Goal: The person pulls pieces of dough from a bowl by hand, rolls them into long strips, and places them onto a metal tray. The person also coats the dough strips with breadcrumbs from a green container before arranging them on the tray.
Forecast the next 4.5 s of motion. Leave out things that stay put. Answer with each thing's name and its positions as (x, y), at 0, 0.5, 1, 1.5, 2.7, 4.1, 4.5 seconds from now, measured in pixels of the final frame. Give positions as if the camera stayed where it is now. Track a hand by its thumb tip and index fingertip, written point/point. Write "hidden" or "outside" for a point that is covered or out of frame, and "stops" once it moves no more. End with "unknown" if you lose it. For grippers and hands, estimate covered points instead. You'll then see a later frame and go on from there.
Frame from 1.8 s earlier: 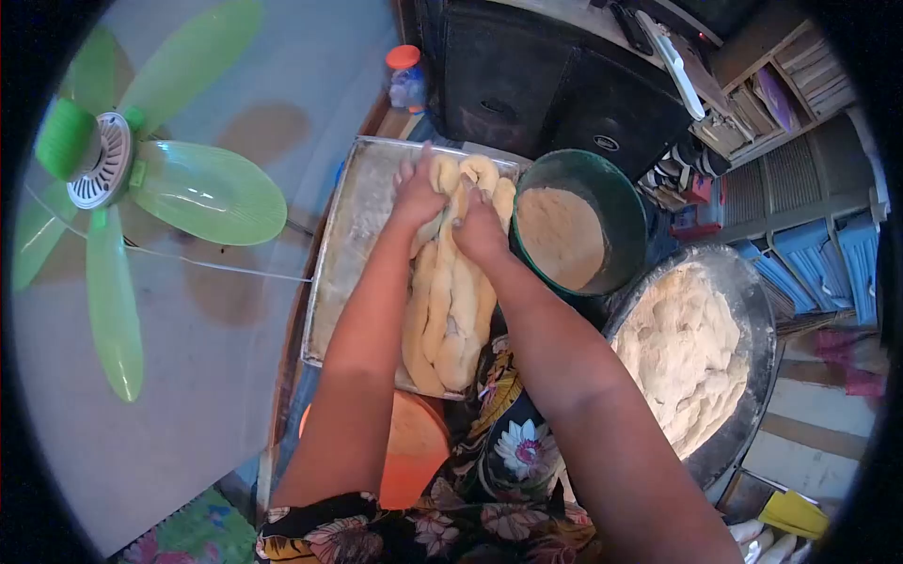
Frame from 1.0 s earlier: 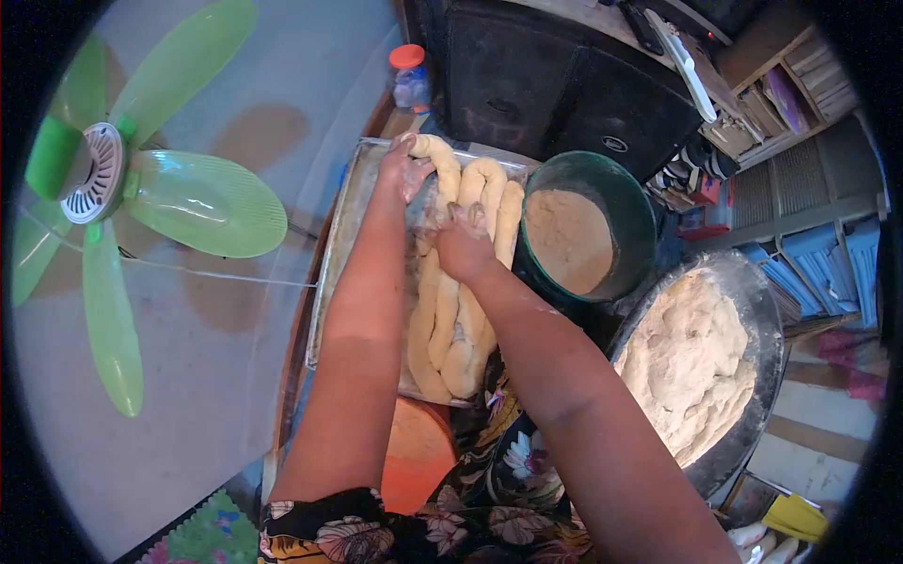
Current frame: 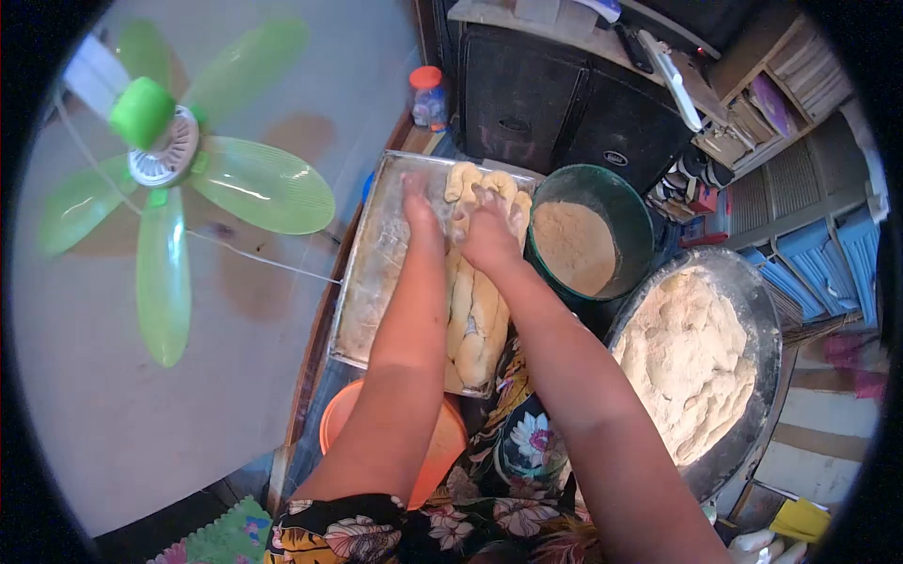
long dough strip: hidden hidden hidden hidden (708, 405) (736, 381) (739, 405)
left hand: (404, 176)/(416, 169) (525, 176)/(539, 174) (592, 238)/(587, 245) (610, 240)/(599, 244) (661, 263)/(650, 262) (690, 343)/(686, 328) (694, 348)/(688, 333)
right hand: (470, 232)/(463, 211) outside outside/(577, 540) (561, 551)/(564, 544) (707, 402)/(715, 395) (739, 375)/(748, 359) (732, 415)/(751, 404)

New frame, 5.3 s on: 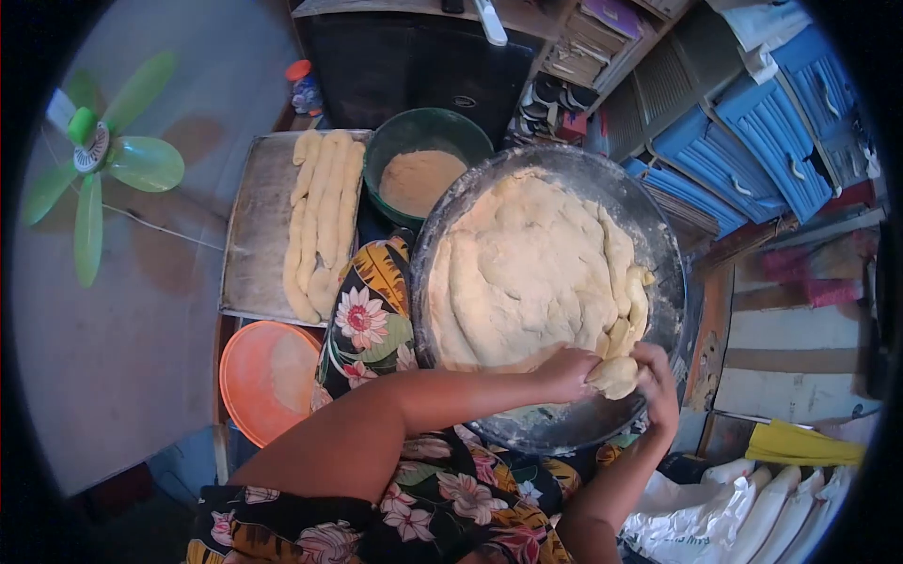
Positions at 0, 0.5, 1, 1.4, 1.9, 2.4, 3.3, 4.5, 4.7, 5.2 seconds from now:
long dough strip: (615, 369) (579, 372) (580, 358) (532, 362) (507, 340) (468, 339) (545, 275) (502, 305) (483, 347) (551, 297)
left hand: (592, 396)/(597, 373) (539, 420)/(541, 392) (519, 365)/(519, 335) (527, 332)/(534, 313) (492, 302)/(472, 244) (515, 269)/(500, 247) (551, 233)/(544, 200) (501, 311)/(507, 249) (470, 357)/(499, 316) (579, 245)/(553, 209)
right hand: (641, 373)/(637, 355) (619, 315)/(640, 311) (644, 336)/(651, 318) (483, 416)/(495, 367) (541, 381)/(543, 347) (494, 393)/(508, 374) (533, 294)/(566, 266) (498, 319)/(531, 286) (483, 392)/(500, 345) (529, 385)/(551, 350)

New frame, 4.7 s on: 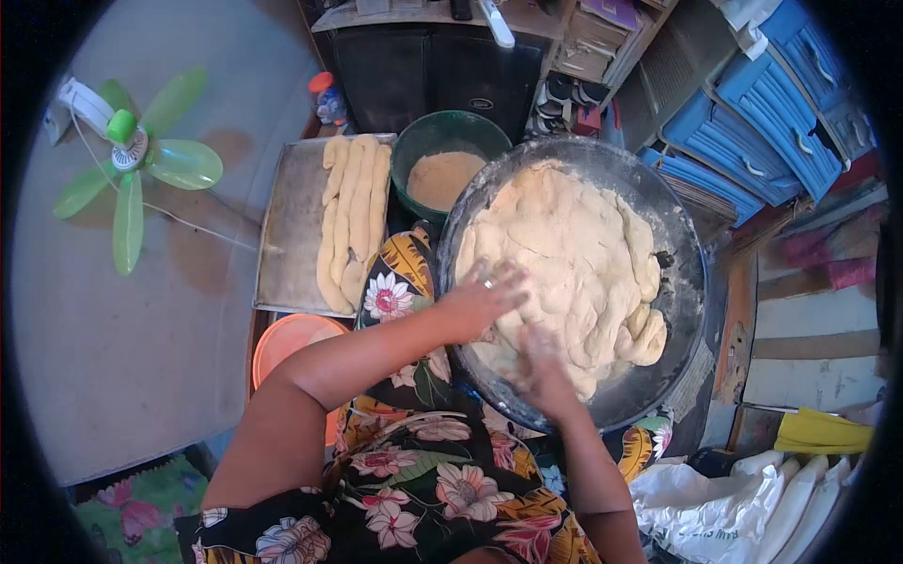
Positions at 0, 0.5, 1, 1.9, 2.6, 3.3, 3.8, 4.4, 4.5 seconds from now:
long dough strip: (508, 327) (569, 274) (567, 258) (561, 321) (286, 248) (245, 252) (286, 225) (310, 234) (313, 234)
left hand: (496, 338)/(522, 297) (588, 216)/(563, 187) (535, 229)/(512, 209) (577, 327)/(576, 251) (89, 179)/(105, 175) (149, 353)/(169, 340) (238, 267)/(244, 274) (304, 262)/(289, 249) (302, 252)/(287, 241)
right hand: (508, 371)/(524, 325) (554, 366)/(575, 332) (515, 325)/(535, 283) (596, 290)/(576, 265) (518, 335)/(519, 309) (329, 181)/(334, 172) (319, 177)/(317, 170) (321, 183)/(322, 154) (376, 194)/(378, 162)

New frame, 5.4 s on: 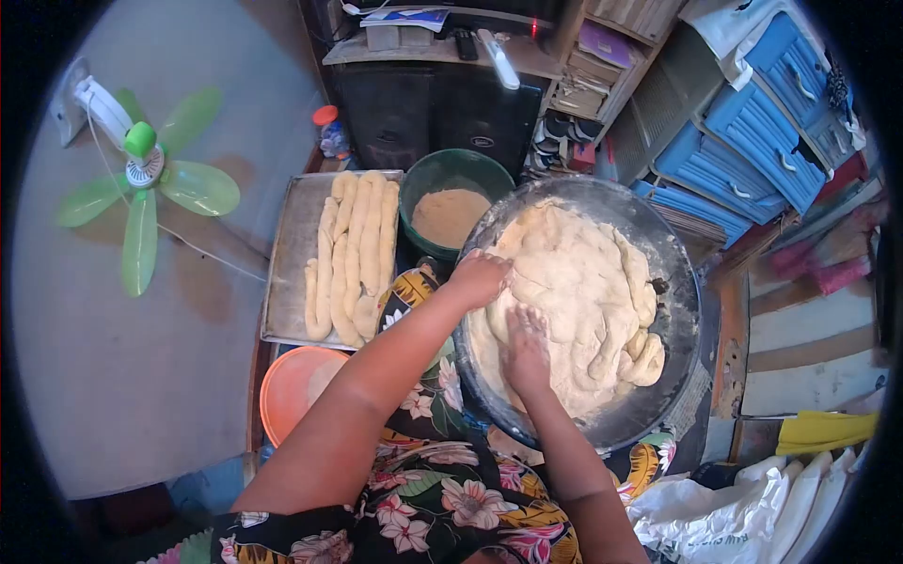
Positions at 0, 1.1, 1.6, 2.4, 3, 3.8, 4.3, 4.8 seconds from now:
long dough strip: (499, 313) (555, 393) (605, 350) (540, 339) (631, 322) (564, 289) (547, 288) (566, 335)
left hand: (508, 283)/(510, 266) (540, 387)/(554, 370) (536, 350)/(533, 325) (528, 337)/(524, 328) (612, 385)/(615, 321) (546, 292)/(542, 263) (521, 283)/(506, 245) (547, 340)/(554, 304)
right hand: (504, 347)/(512, 312) (540, 413)/(549, 362) (653, 391)/(655, 349) (544, 355)/(542, 335) (691, 307)/(667, 277) (557, 323)/(574, 297) (542, 329)/(546, 299) (579, 352)/(591, 322)

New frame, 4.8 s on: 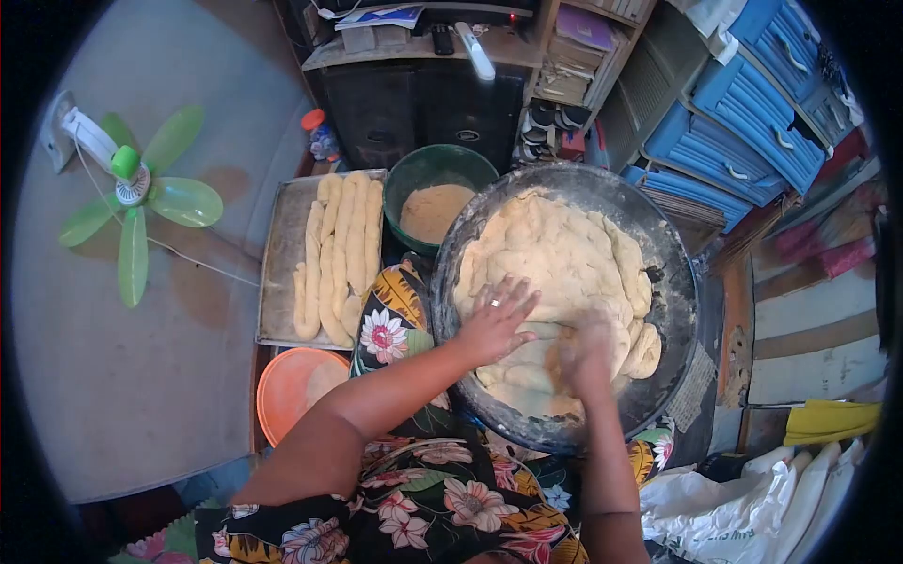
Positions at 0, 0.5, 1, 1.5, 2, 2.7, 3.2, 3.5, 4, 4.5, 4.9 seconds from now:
long dough strip: (550, 329) (528, 302) (496, 353) (512, 265) (528, 312) (440, 247) (465, 287) (464, 288) (302, 269) (282, 164) (285, 198)
left hand: (531, 334)/(537, 297) (520, 316)/(526, 275) (477, 352)/(483, 330) (497, 226)/(512, 224) (516, 318)/(514, 340) (346, 211)/(360, 169) (439, 253)/(444, 249) (462, 282)/(467, 270) (152, 171)/(171, 151) (244, 105)/(252, 108) (280, 239)/(283, 241)
right hand: (564, 346)/(576, 315) (524, 325)/(542, 292) (488, 371)/(497, 331) (500, 320)/(521, 298) (553, 331)/(535, 298) (565, 319)/(571, 289) (549, 308)/(582, 286) (484, 364)/(512, 318) (488, 388)/(483, 365) (281, 254)/(280, 232) (300, 279)/(307, 272)

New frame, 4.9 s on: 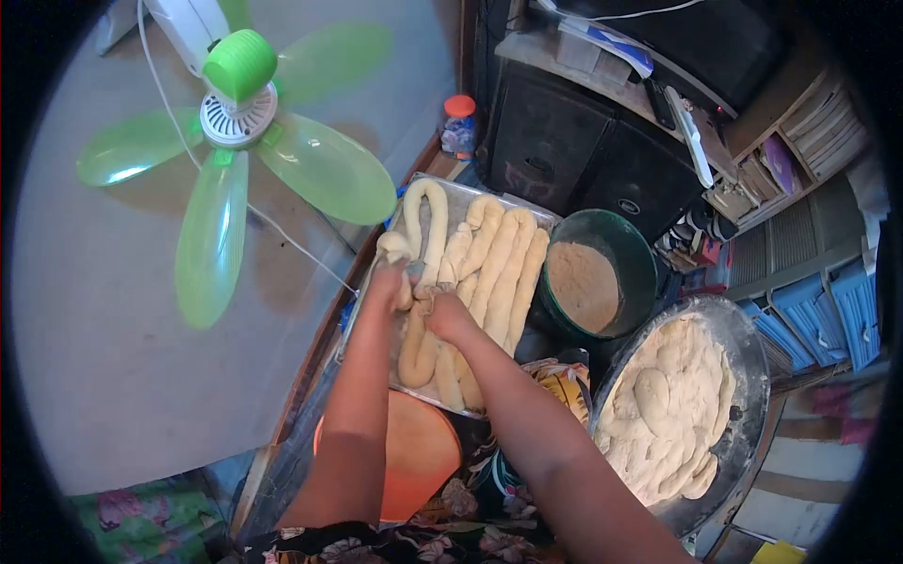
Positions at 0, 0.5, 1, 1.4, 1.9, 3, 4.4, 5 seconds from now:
long dough strip: (420, 197) (438, 232) (421, 256) (411, 273) stops
long dough strip: hidden hidden hidden hidden hidden hidden (656, 424) (756, 431)
left hand: (407, 253)/(406, 253) (446, 203)/(428, 176) (403, 305)/(379, 276) (395, 355)/(380, 332) (387, 387)/(382, 361) (537, 381)/(527, 373) (635, 434)/(670, 403) (701, 425)/(697, 408)
right hand: (425, 317)/(431, 307) (437, 294)/(445, 270) (442, 299)/(448, 278) (454, 320)/(464, 298) (457, 318)/(467, 299) (656, 367)/(644, 344) (650, 444)/(664, 426) (804, 473)/(806, 457)

